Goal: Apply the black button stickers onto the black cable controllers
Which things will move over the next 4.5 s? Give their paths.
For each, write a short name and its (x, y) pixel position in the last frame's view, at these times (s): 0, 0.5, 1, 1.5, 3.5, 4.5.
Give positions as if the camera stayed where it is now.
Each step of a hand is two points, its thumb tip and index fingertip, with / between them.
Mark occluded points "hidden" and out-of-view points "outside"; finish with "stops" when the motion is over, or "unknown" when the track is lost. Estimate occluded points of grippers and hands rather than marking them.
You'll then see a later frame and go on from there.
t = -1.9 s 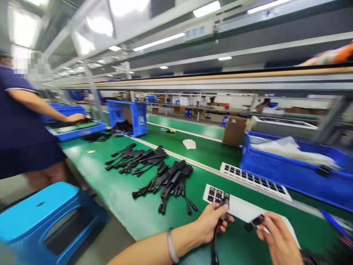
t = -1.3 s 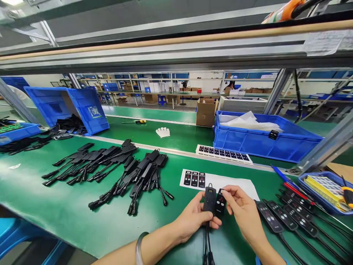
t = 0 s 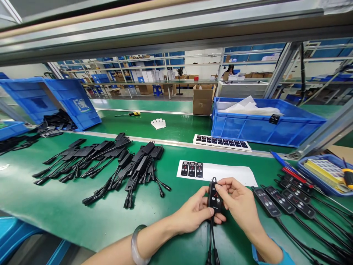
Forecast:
black cable controller: (214, 197) (214, 197) (209, 191) (210, 188) hidden (263, 203)
black cable controller: hidden hidden hidden hidden (151, 202) (206, 195)
black button sticker: (216, 198) (215, 197) (209, 191) (210, 188) hidden (263, 203)
black button sticker: (199, 170) (199, 170) (199, 170) (199, 170) hidden (211, 196)
left hand: (220, 209)/(219, 195) (219, 209)/(219, 196) (206, 183)/(215, 188) (208, 185)/(213, 181) (189, 169)/(198, 181) (219, 216)/(216, 188)
right hand: (216, 184)/(218, 185) (216, 184)/(220, 180) (203, 205)/(208, 174) (208, 193)/(209, 172) unknown

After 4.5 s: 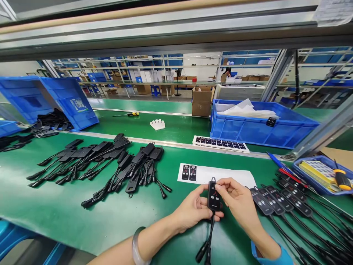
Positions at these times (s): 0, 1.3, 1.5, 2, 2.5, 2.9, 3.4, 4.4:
black cable controller: (213, 197) (209, 192) (208, 192) (221, 197) (252, 210) stops
black cable controller: hidden hidden hidden hidden hidden hidden (164, 156) (214, 194)
black button sticker: (215, 197) (209, 192) (208, 190) (221, 196) (252, 210) stops
black button sticker: (192, 173) (192, 173) (192, 173) (192, 173) (192, 173) (193, 176) (210, 188) (215, 195)
left hand: (221, 216)/(216, 189) (205, 187)/(211, 185) (210, 189)/(211, 185) (208, 192)/(211, 182) (184, 183)/(189, 181) (176, 175)/(180, 169) (166, 162)/(165, 152) (219, 210)/(214, 194)
right hand: (216, 185)/(216, 186) (202, 204)/(205, 176) (211, 190)/(207, 174) (223, 199)/(218, 179) (209, 173)/(204, 169) (200, 173)/(200, 176) (219, 186)/(219, 185) (218, 184)/(218, 186)

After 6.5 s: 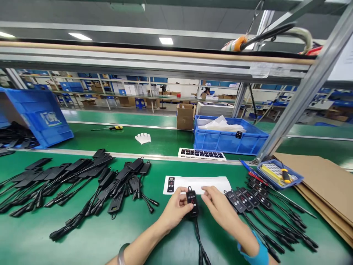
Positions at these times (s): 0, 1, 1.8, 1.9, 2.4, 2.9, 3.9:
black cable controller: (192, 203) hidden (207, 209) (207, 209) (207, 209) (207, 209) hidden
black cable controller: hidden hidden (185, 185) (191, 190) (198, 203) (200, 203) (197, 202)
black button sticker: (192, 202) hidden (207, 209) (207, 209) (207, 209) hidden hidden
black button sticker: (171, 184) (168, 185) (203, 191) (204, 192) (202, 201) (201, 203) (197, 202)
left hand: (197, 204)/(191, 193) (159, 184)/(163, 170) (182, 186)/(182, 184) (191, 196)/(188, 189) (203, 217)/(199, 201) (204, 215)/(201, 201) (195, 200)/(197, 201)
right hand: (204, 196)/(200, 191) (176, 179)/(175, 182) (212, 185)/(211, 189) (212, 184)/(212, 189) (203, 190)/(207, 193) (201, 193)/(204, 194) (196, 202)/(196, 193)

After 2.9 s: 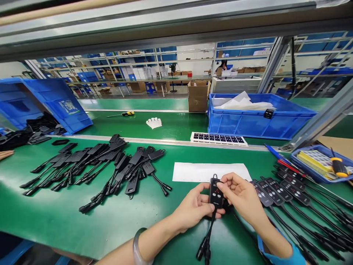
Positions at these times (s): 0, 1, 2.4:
black cable controller: (227, 205) hidden (218, 222)
black cable controller: (216, 194) (212, 192) (222, 213)
left hand: (221, 208)/(217, 191) (210, 191)/(212, 191) (229, 241)/(232, 212)
right hand: (217, 183)/(221, 184) (210, 191)/(211, 181) (249, 228)/(247, 230)

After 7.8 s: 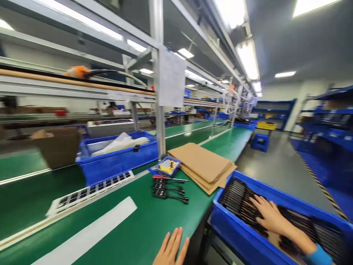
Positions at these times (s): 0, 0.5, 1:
small bunch of labelled black controllers: (161, 189) (161, 189) (158, 214)
left hand: (178, 254)/(188, 240) (175, 245)/(176, 223) (158, 230)/(156, 218)
right hand: (258, 218)/(249, 200) (156, 203)/(155, 188) (172, 211)/(170, 212)

